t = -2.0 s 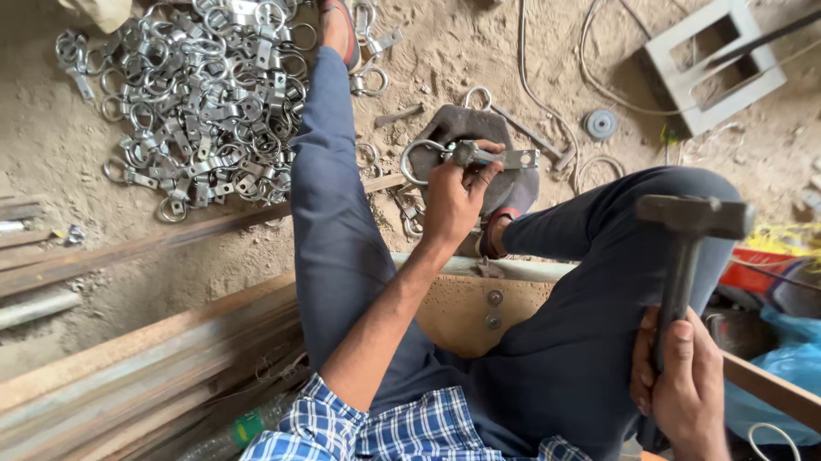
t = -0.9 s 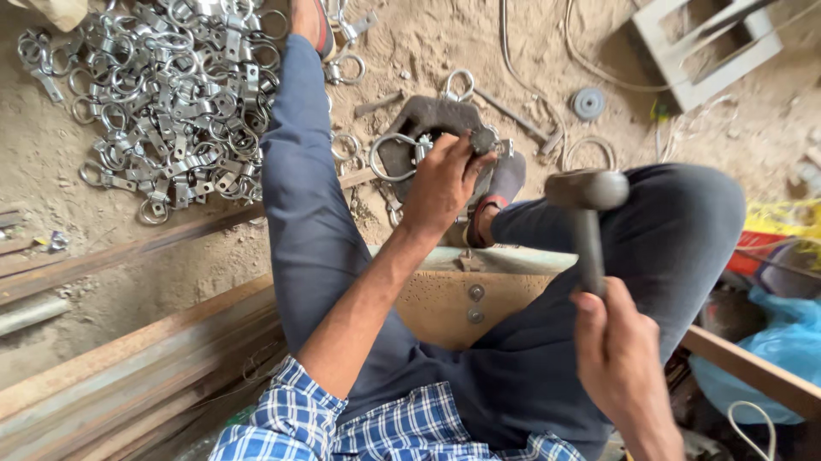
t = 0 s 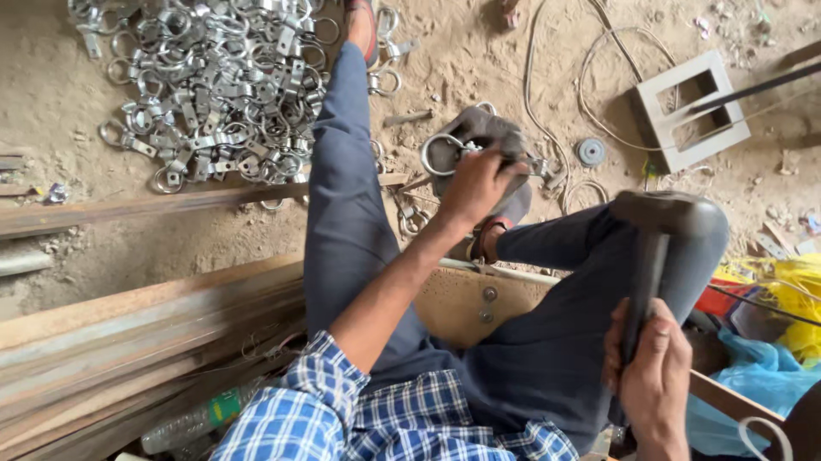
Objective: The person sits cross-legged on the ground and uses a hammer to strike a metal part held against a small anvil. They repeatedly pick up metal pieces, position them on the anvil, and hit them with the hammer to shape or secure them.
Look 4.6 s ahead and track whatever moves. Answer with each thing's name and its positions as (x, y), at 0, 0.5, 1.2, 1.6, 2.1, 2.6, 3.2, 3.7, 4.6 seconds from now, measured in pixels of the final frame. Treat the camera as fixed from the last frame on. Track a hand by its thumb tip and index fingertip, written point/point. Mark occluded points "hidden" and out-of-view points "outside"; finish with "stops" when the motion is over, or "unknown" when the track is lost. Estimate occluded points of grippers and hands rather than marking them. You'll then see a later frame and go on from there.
steel hammer: (650, 260) (690, 256) (611, 251) outside (657, 273) (665, 268) (641, 262) outside (669, 293)
steel punch: (512, 154) (498, 145) (525, 153) (529, 164) (514, 163) (493, 149) (518, 156) (524, 171) (493, 153)
left hand: (527, 165)/(521, 157) (520, 155)/(518, 147) (532, 169)/(530, 133) (523, 171)/(522, 153) (516, 175)/(508, 159) (514, 159)/(513, 150) (526, 165)/(525, 146) (516, 176)/(520, 158) (513, 159)/(510, 151)
right hand: (660, 310)/(616, 314) (696, 304)/(648, 310) (606, 304)/(604, 316) (788, 327)/(718, 310) (640, 331)/(612, 337) (666, 319)/(626, 327) (635, 316)/(612, 328) (702, 288)/(664, 292) (667, 342)/(628, 346)

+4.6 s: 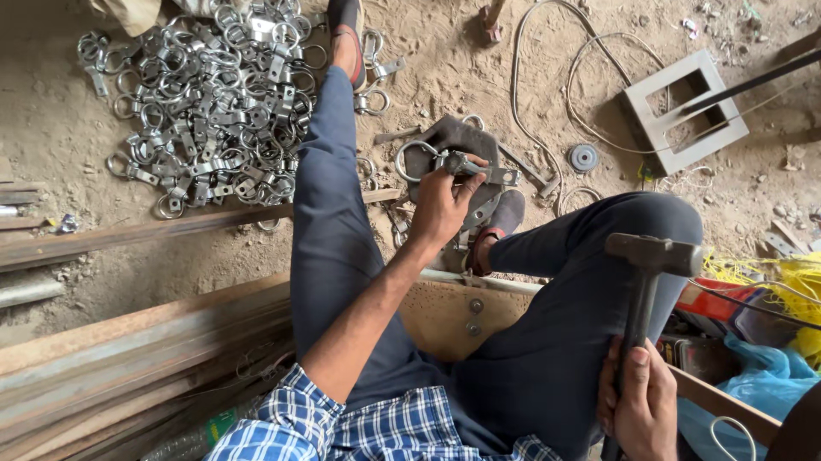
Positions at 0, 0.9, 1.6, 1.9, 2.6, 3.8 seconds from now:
steel hammer: (644, 297) (667, 202) (691, 198) (516, 209) (654, 270) (693, 261)
steel punch: (466, 168) (511, 172) (496, 168) (482, 175) (475, 151) (507, 164)
left hand: (485, 173)/(483, 165) (495, 177)/(497, 155) (496, 180)/(491, 162) (491, 185)/(487, 157) (498, 166)/(493, 156) (500, 176)/(500, 151)
right hand: (643, 346)/(608, 352) (602, 288)/(608, 292) (635, 278)/(615, 278) (530, 284)/(534, 282) (665, 312)/(619, 325) (570, 284)/(575, 300)

